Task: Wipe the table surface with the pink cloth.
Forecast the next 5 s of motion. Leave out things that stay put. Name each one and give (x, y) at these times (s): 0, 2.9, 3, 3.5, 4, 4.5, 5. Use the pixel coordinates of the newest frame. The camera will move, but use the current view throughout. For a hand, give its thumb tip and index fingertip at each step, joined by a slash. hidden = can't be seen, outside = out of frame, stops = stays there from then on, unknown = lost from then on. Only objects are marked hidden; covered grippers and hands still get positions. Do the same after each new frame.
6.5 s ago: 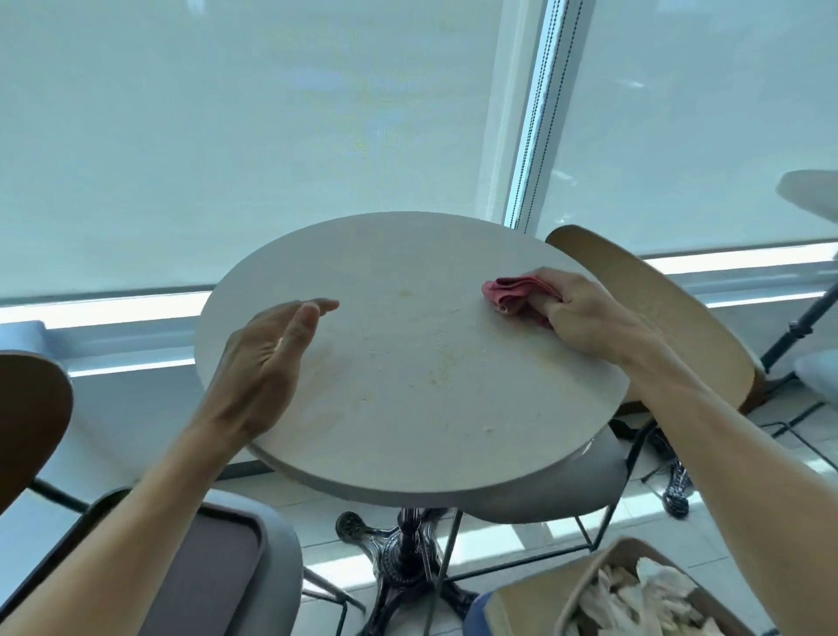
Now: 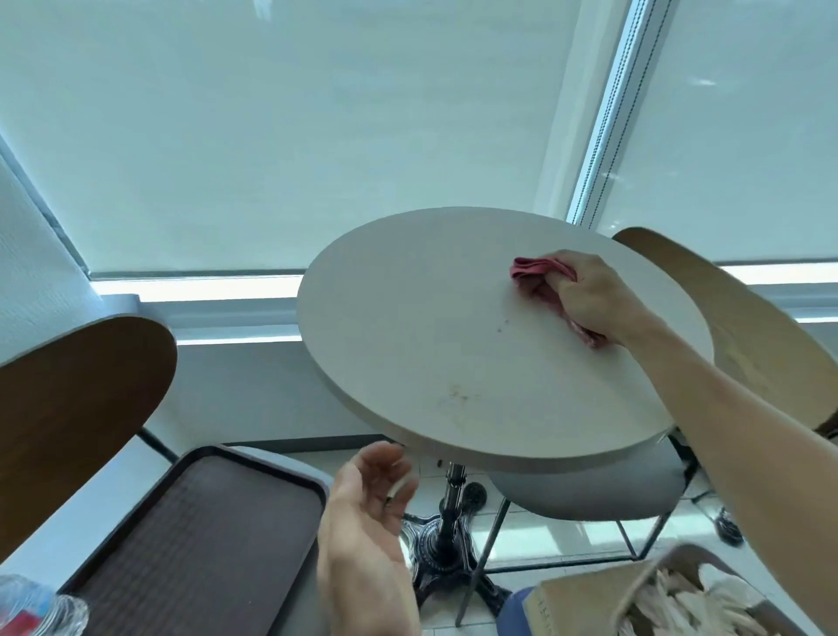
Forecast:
pink cloth: (547, 286) (773, 632) outside outside outside outside outside
left hand: (351, 457)/(391, 447) (704, 567)/(730, 606) (714, 577)/(727, 608) (786, 587)/(809, 630) outside outside outside
right hand: (548, 273)/(524, 275) outside/(768, 621) outside outside outside/(788, 635) outside outside

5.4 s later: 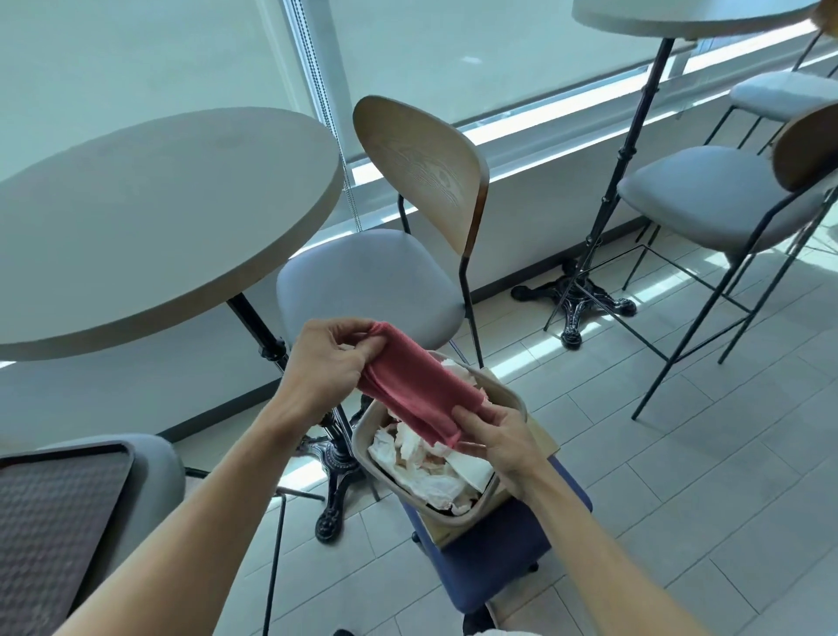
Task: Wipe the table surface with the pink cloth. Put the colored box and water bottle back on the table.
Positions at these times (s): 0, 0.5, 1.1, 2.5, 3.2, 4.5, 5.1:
pink cloth: (416, 384) (381, 420) (131, 536) outside outside outside hidden
left hand: (386, 336)/(393, 332) (329, 418)/(329, 408) (71, 582)/(77, 572) outside outside outside outside
right hand: (449, 415)/(443, 413) (432, 396)/(428, 404) (173, 476)/(177, 482) outside outside outside outside

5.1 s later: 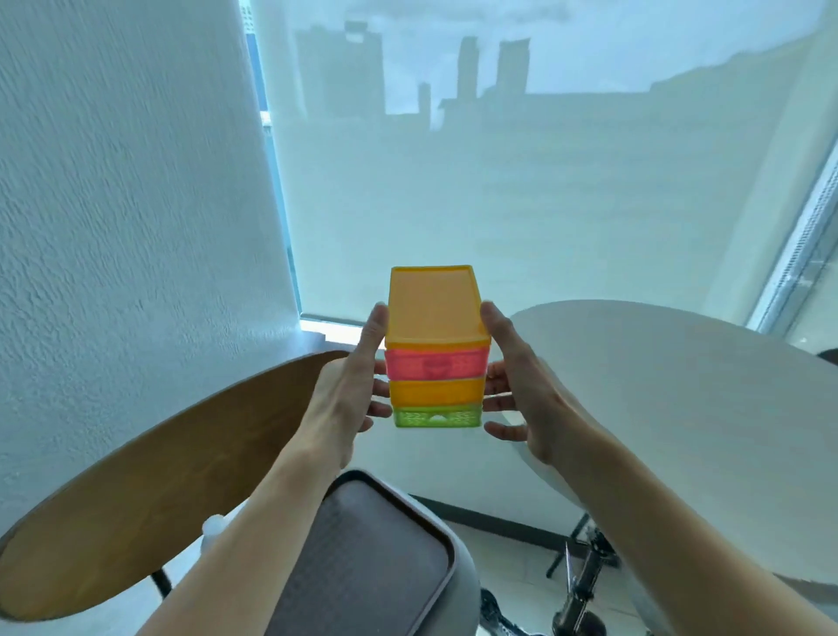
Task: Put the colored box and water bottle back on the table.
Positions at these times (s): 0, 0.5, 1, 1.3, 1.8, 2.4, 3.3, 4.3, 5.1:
multicolored mini drawer box: (436, 348) (590, 305) (625, 285) stops
clear water bottle: (216, 530) (216, 530) (216, 530) (216, 530) (216, 530) (216, 530) (216, 530) (216, 530) (229, 554)
left hand: (377, 307)/(400, 377) (548, 261)/(553, 320) (595, 248)/(589, 300) (599, 247)/(590, 298) (599, 243)/(588, 294) (578, 250)/(567, 298) (390, 349)/(397, 368) (170, 546)/(167, 553) (249, 573)/(229, 550)
right hand: (489, 306)/(457, 373) (641, 266)/(607, 332) (663, 251)/(640, 310) (659, 252)/(637, 306) (660, 249)/(638, 304) (678, 250)/(659, 299) (438, 323)/(447, 342) (189, 520)/(213, 503) (200, 569)/(227, 529)

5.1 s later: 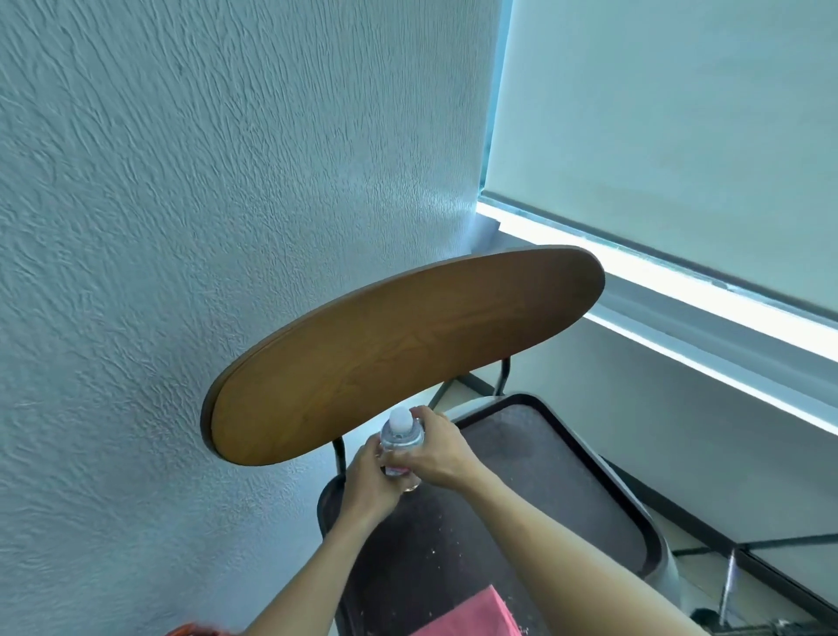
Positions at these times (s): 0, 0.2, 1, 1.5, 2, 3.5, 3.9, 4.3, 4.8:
clear water bottle: (402, 449) (401, 448) (463, 387) outside outside outside outside outside outside
left hand: (419, 475)/(399, 441) (417, 472)/(401, 436) (491, 424)/(466, 378) outside/(822, 218) outside outside outside outside outside
right hand: (379, 460)/(402, 422) (378, 457)/(398, 429) (437, 383)/(462, 360) outside unknown

